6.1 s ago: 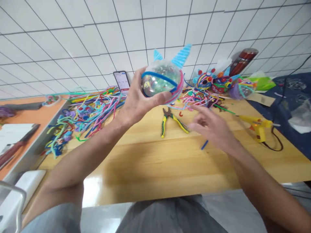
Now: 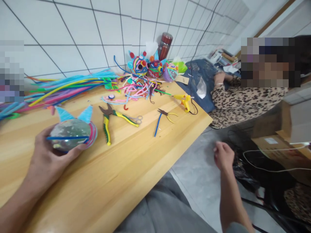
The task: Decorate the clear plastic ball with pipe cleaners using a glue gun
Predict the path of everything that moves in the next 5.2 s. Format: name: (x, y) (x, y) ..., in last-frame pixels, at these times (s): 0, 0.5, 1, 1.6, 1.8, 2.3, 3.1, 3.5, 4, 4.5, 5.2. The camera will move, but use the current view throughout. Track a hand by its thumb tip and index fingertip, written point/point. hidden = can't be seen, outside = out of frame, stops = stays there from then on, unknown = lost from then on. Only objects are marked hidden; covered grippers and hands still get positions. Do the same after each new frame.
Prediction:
yellow hot glue gun: (185, 101) (182, 98) (123, 118) (120, 132) (117, 132) stops
left hand: (85, 144)/(58, 125) (85, 143)/(58, 125) (78, 140)/(57, 124) stops

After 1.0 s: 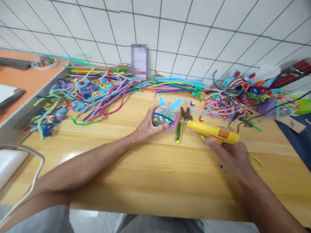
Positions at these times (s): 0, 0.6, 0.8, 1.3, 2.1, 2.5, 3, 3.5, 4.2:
yellow hot glue gun: (215, 133) (201, 141) (200, 140) stops
right hand: (205, 137)/(204, 134) (195, 144)/(194, 136) stops

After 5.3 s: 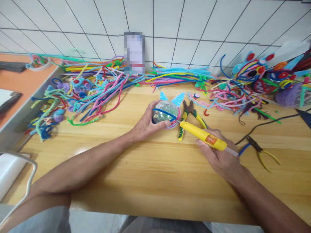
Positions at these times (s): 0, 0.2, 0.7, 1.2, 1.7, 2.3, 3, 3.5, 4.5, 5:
yellow hot glue gun: (205, 136) (202, 136) (205, 136) (203, 136) (202, 136) (202, 137) (202, 137) (200, 138) (214, 135) outside
right hand: (198, 140)/(197, 133) (197, 140)/(196, 133) (198, 140)/(198, 133) (197, 140)/(197, 133) (197, 140)/(196, 133) (195, 140)/(195, 133) (196, 141)/(196, 133) (195, 142)/(194, 133) (203, 138)/(203, 132) (309, 131)/(306, 132)

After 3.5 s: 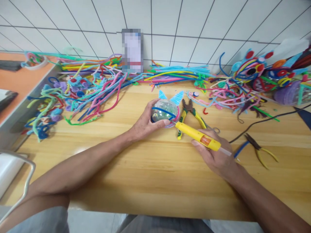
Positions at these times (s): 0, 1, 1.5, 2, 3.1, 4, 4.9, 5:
clear plastic ball with pipe cleaner bands and blue ears: (165, 113) (166, 114) (164, 115) (165, 116) (169, 118) (170, 119) stops
yellow hot glue gun: (199, 137) (212, 133) outside outside stops
left hand: (169, 123)/(161, 100) (168, 123)/(161, 101) (169, 125)/(162, 101) (171, 127)/(162, 102) (175, 131)/(162, 103) (176, 136)/(164, 104) (173, 133)/(165, 104) (173, 133)/(165, 104)
right hand: (194, 140)/(193, 132) (202, 137)/(202, 131) (307, 129)/(304, 130) unknown

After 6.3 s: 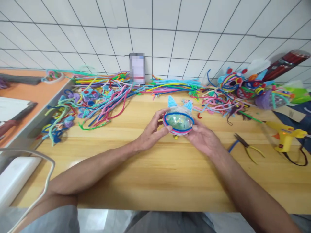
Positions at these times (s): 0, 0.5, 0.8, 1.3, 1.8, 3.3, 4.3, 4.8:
clear plastic ball with pipe cleaner bands and blue ears: (178, 121) (182, 120) (180, 121) (174, 122) stops
left hand: (171, 128)/(170, 110) (169, 122)/(172, 110) (171, 123)/(172, 109) (177, 131)/(169, 109) (178, 134)/(167, 110) (178, 137)/(166, 110) (177, 136)/(164, 111) (177, 134)/(167, 110)
right hand: (189, 126)/(186, 117) (192, 125)/(186, 117) (190, 124)/(183, 118) (184, 127)/(183, 120) (181, 129)/(181, 121) (179, 132)/(182, 119) (178, 132)/(180, 118) (180, 129)/(180, 119)

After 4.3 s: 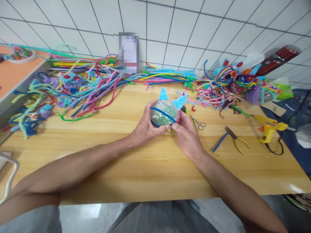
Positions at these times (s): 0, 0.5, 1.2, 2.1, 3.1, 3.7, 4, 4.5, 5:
clear plastic ball with pipe cleaner bands and blue ears: (165, 115) (166, 115) (166, 115) (166, 115) (170, 114) (173, 112) (173, 112) (173, 112) (170, 114)
left hand: (171, 128)/(158, 101) (171, 126)/(161, 100) (171, 128)/(161, 101) (171, 128)/(161, 101) (169, 122)/(163, 103) (165, 118)/(165, 99) (166, 119)/(165, 99) (166, 119)/(166, 100) (169, 130)/(161, 99)
right hand: (171, 124)/(174, 109) (174, 121)/(174, 110) (172, 124)/(175, 111) (173, 124)/(174, 112) (181, 120)/(180, 114) (183, 119)/(182, 111) (184, 119)/(181, 112) (183, 118)/(181, 112) (182, 121)/(179, 110)

